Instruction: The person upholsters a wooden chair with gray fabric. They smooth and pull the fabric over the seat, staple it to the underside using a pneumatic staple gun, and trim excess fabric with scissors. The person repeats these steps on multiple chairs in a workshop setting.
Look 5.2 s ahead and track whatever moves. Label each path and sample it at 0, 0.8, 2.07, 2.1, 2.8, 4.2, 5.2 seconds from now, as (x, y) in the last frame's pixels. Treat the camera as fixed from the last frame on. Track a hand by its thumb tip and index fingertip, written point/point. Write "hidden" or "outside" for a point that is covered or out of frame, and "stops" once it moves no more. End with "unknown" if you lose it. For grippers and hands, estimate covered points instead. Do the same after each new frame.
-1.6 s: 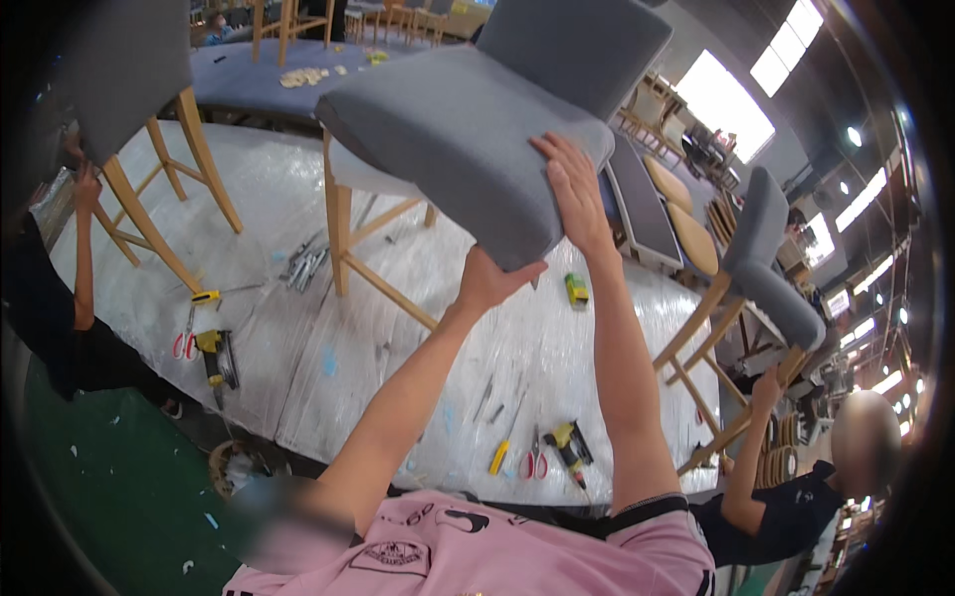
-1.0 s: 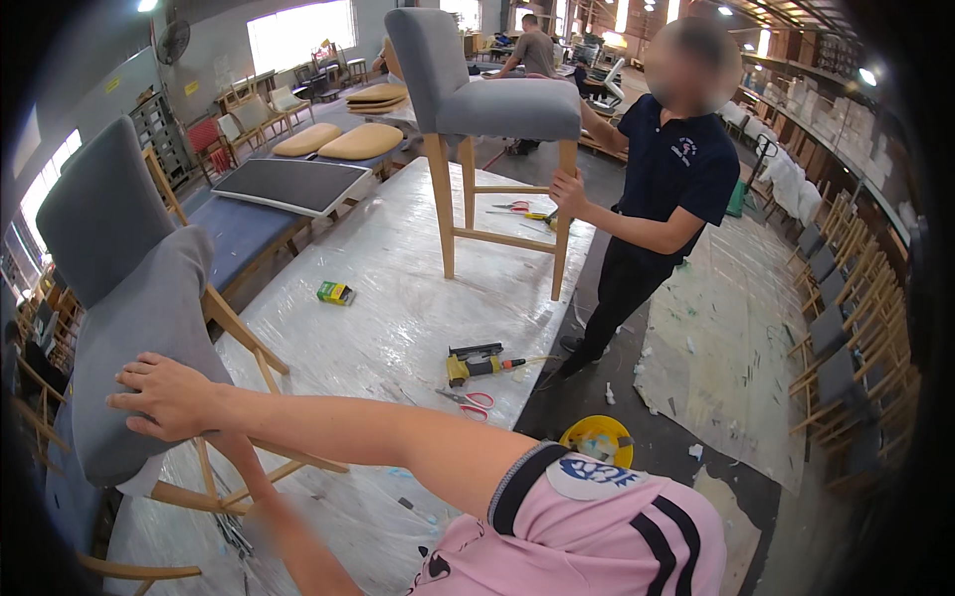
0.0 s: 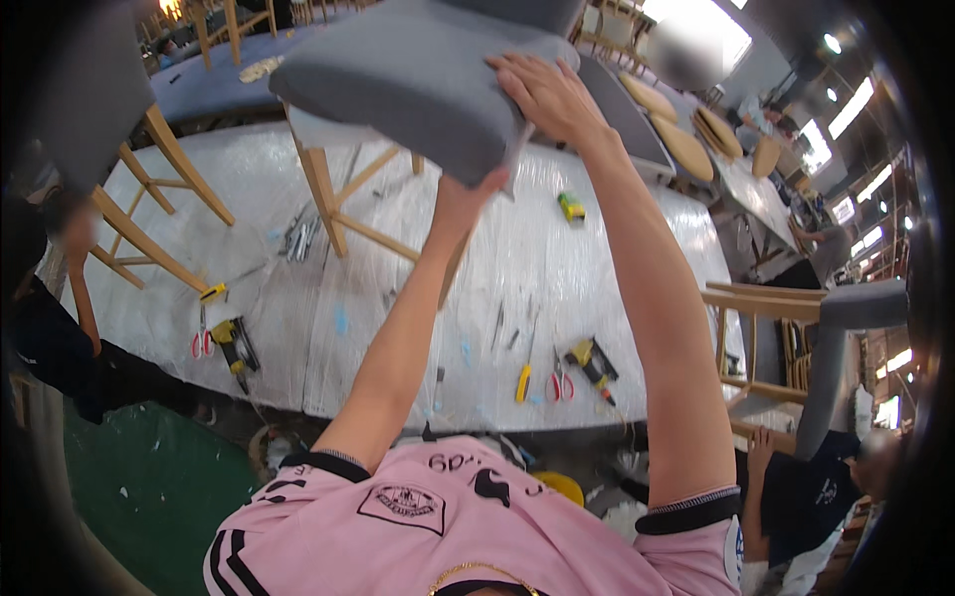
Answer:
gray fabric seat cover: (425, 82) (435, 111) (457, 89) (458, 86) (468, 82) (434, 92) (444, 92)
left hand: (506, 173)/(484, 149) (453, 205)/(430, 178) (430, 156)/(444, 164) (432, 158)/(445, 166) (476, 163)/(460, 160) (457, 181)/(433, 160) (430, 447)/(426, 451)
right hand: (501, 77)/(494, 65) (526, 127)/(535, 115) (453, 200)/(456, 216) (453, 203)/(456, 221) (468, 175)/(452, 192) (473, 404)/(468, 403) (486, 365)/(488, 352)

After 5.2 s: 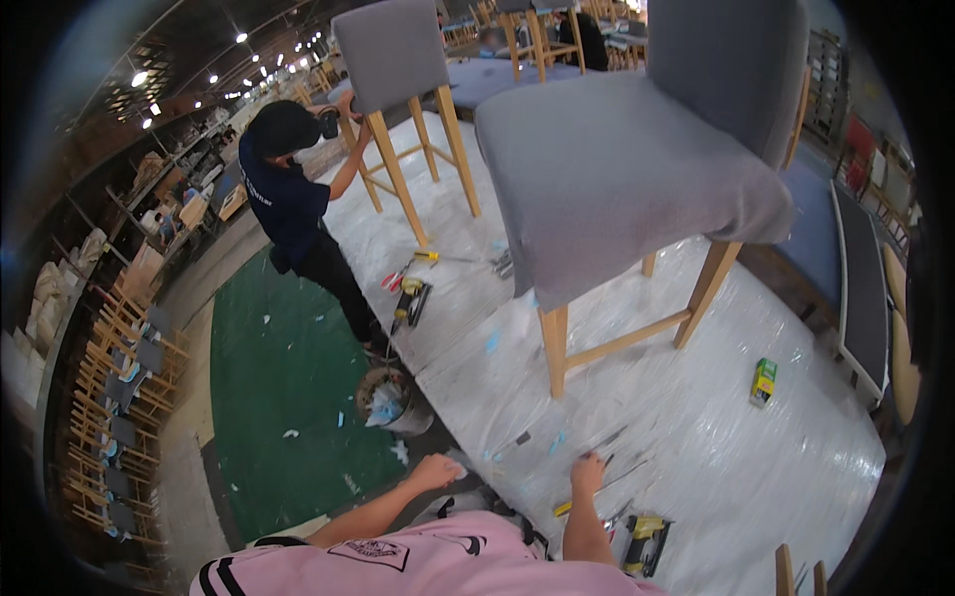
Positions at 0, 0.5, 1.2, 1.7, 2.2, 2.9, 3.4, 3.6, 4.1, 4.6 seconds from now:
long yellow-handled screwdriver: (592, 493) (592, 500) (554, 476) (521, 454) (537, 484) (603, 531) (620, 418) (634, 357) (605, 271) (620, 495)
gray fabric seat cover: (619, 171) (619, 171) (619, 171) (619, 171) (619, 171) (619, 171) (603, 183) (611, 181) (598, 183) (622, 169)
left hand: (461, 471)/(457, 472) (471, 468)/(465, 466) (502, 451)/(488, 454) (516, 455)/(511, 464) (534, 479)/(523, 480) (505, 459)/(510, 460) (567, 312)/(597, 291) (567, 292)/(582, 281) (573, 266)/(565, 257) (551, 258)/(554, 249)
right hand: (577, 463)/(590, 455) (575, 506)/(593, 499) (542, 464)/(547, 468) (514, 467)/(520, 472) (530, 487)/(538, 493) (608, 523)/(607, 513) (607, 415)/(600, 417) (615, 345)/(609, 340) (566, 270)/(573, 275) (608, 492)/(600, 497)

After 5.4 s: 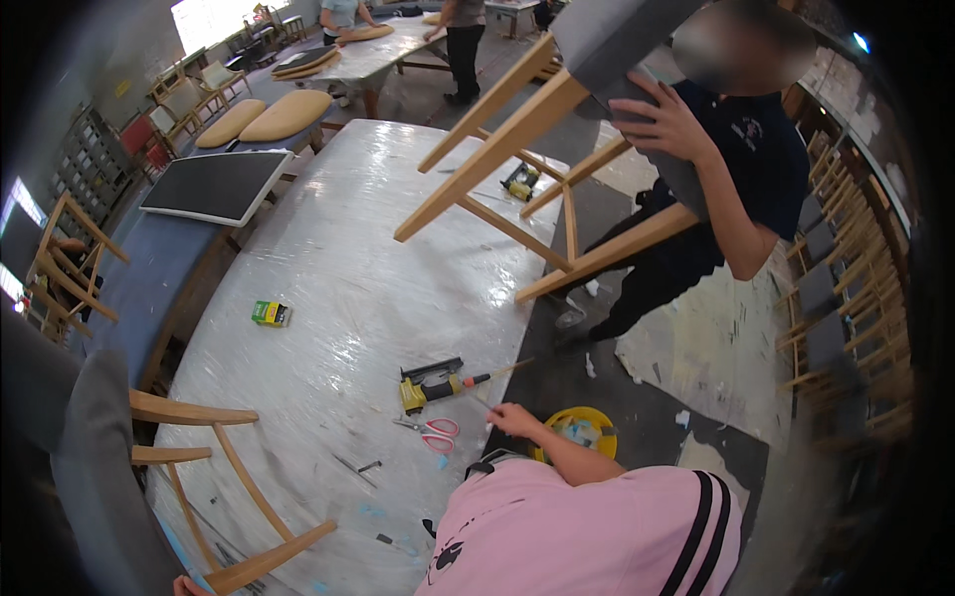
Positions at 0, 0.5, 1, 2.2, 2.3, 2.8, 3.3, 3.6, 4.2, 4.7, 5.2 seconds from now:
long yellow-handled screwdriver: (491, 410) (496, 414) (491, 437) (495, 432) (493, 428) (392, 459) (196, 562) (186, 554) (386, 509) (187, 542) (183, 543)
gray fabric seat cover: (101, 484) (103, 470) (99, 450) (95, 434) (94, 433) (120, 538) (150, 569) (142, 561) (137, 556) (131, 542) (142, 559)
left hand: (192, 577)/(177, 577) (190, 577)/(182, 578) (203, 578)/(176, 571) (192, 569)/(173, 562) (189, 562)/(172, 556) (185, 592)/(173, 590) (177, 577)/(180, 583) (183, 573)/(190, 584) (178, 565)/(186, 576) (183, 576)/(194, 589) (206, 581)/(216, 593)
right hand: (485, 415)/(491, 421) (472, 409)/(478, 418) (473, 441)/(481, 446) (492, 435)/(501, 440) (491, 431)/(498, 436) (400, 432)/(399, 439) (242, 523)/(254, 523) (236, 528)/(241, 525) (406, 509)/(413, 498) (243, 517)/(251, 512) (230, 532)/(231, 524)

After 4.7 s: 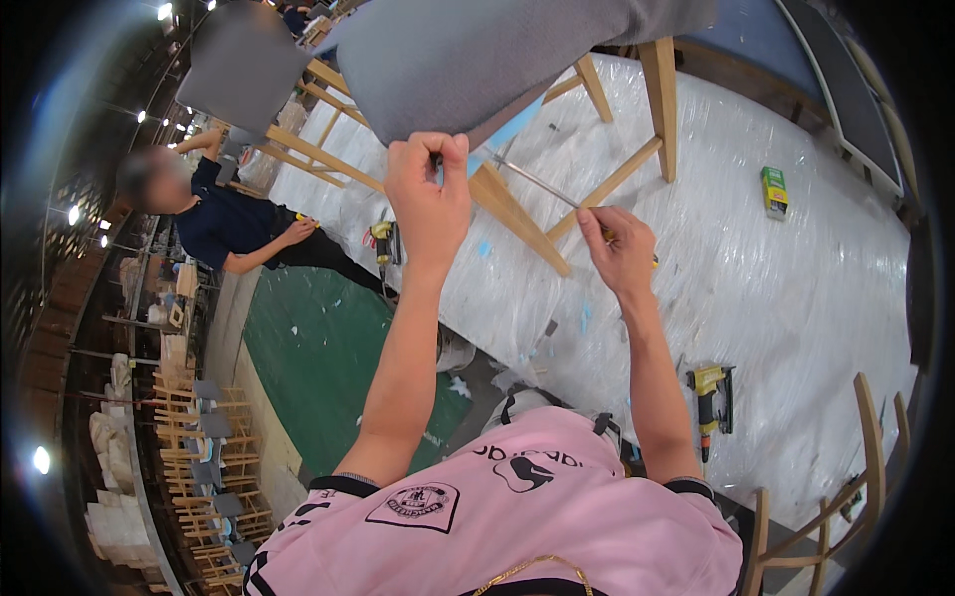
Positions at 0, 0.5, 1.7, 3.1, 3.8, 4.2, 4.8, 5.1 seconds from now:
long yellow-handled screwdriver: (571, 204) (545, 178) (508, 124) (508, 140) (619, 252) (638, 341) stops
gray fabric seat cover: (477, 60) (455, 78) (434, 47) (445, 45) (474, 43) (445, 59) (453, 64) (467, 82)
left hand: (466, 141)/(451, 156) (473, 171)/(459, 186) (453, 115)/(427, 91) (452, 118)/(423, 82) (485, 118)/(457, 38) (568, 159)/(571, 154) (433, 178)/(461, 201) (446, 191)/(471, 212)
right hand: (582, 211)/(588, 218) (551, 187)/(561, 187) (533, 137)/(555, 133) (527, 158)/(545, 152) (620, 262)/(622, 275) (611, 223)/(612, 217) (469, 168)/(474, 218) (482, 186)/(488, 233)

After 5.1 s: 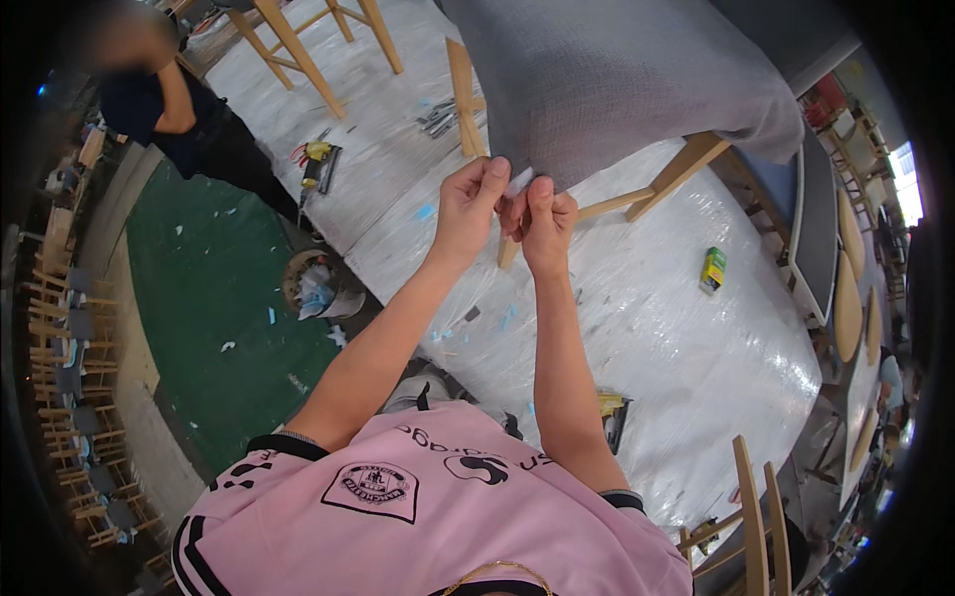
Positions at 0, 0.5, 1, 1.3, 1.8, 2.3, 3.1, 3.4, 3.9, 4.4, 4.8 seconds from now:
long yellow-handled screwdriver: (564, 356) (564, 356) (564, 356) (567, 343) (611, 237) (614, 218) (624, 195) (627, 183) (644, 171) (668, 169) (642, 180)
gray fabric seat cover: (612, 82) (648, 87) (646, 115) (635, 98) (642, 93) (654, 87) (652, 83) (652, 64) (642, 60) (646, 69) (638, 71)
left hand: (499, 161)/(505, 193) (590, 113)/(570, 31) (598, 110)/(587, 49) (578, 99)/(562, 37) (571, 97)/(549, 35) (574, 103)/(548, 36) (567, 111)/(548, 46) (572, 117)/(552, 44) (579, 119)/(566, 44) (584, 117)/(574, 45) (585, 124)/(580, 54)
right hand: (542, 177)/(512, 222) (531, 181)/(505, 226) (571, 304)/(577, 302) (551, 351)/(563, 342) (584, 240)/(582, 241) (587, 219)/(586, 219) (586, 188)/(586, 189) (596, 184)/(598, 184) (604, 167)/(610, 168) (629, 167)/(645, 169) (618, 179)/(627, 182)

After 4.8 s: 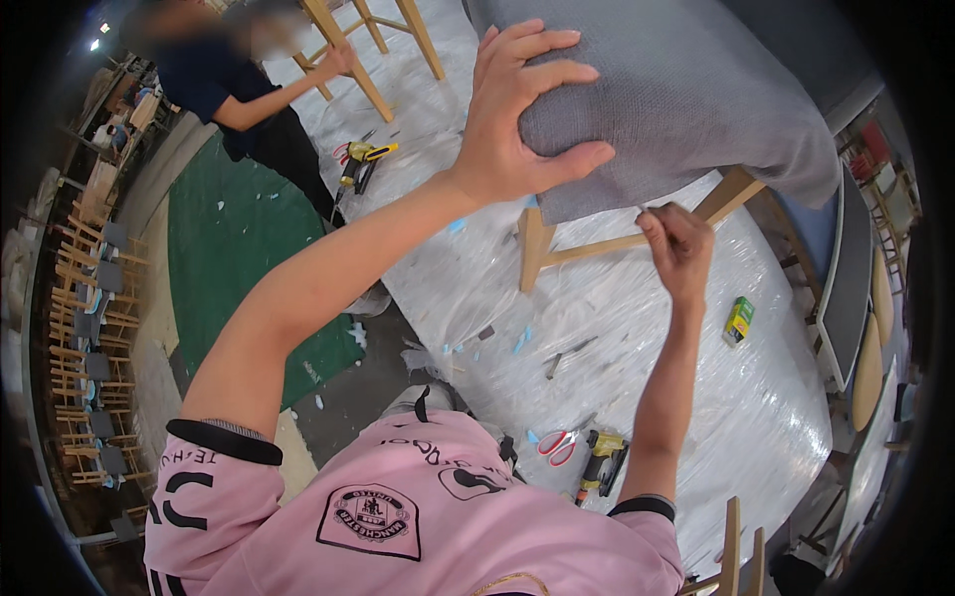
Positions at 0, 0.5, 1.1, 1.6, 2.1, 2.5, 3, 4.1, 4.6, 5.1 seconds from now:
long yellow-handled screwdriver: (649, 218) (620, 224) (514, 210) (498, 238) (526, 247) (524, 277) (537, 319) (626, 268) (641, 196) (592, 281)
gray fabric seat cover: (657, 97) (665, 92) (655, 53) (619, 34) (586, 33) (611, 47) (676, 61) (648, 67) (638, 87) (629, 102)
left hand: (597, 153)/(588, 75) (602, 161)/(588, 84) (608, 147)/(592, 89) (603, 150)/(586, 90) (602, 176)/(583, 98) (593, 170)/(558, 87) (577, 155)/(537, 74) (565, 191)/(564, 167) (576, 182)/(569, 167) (566, 182)/(563, 172)
right hand: (636, 215)/(648, 219) (598, 231)/(615, 244) (483, 219)/(489, 215) (512, 213)/(510, 218) (517, 225)/(505, 235) (513, 248)/(501, 255) (523, 312)/(516, 311) (580, 244)/(586, 237) (567, 171)/(592, 188) (582, 283)/(575, 284)

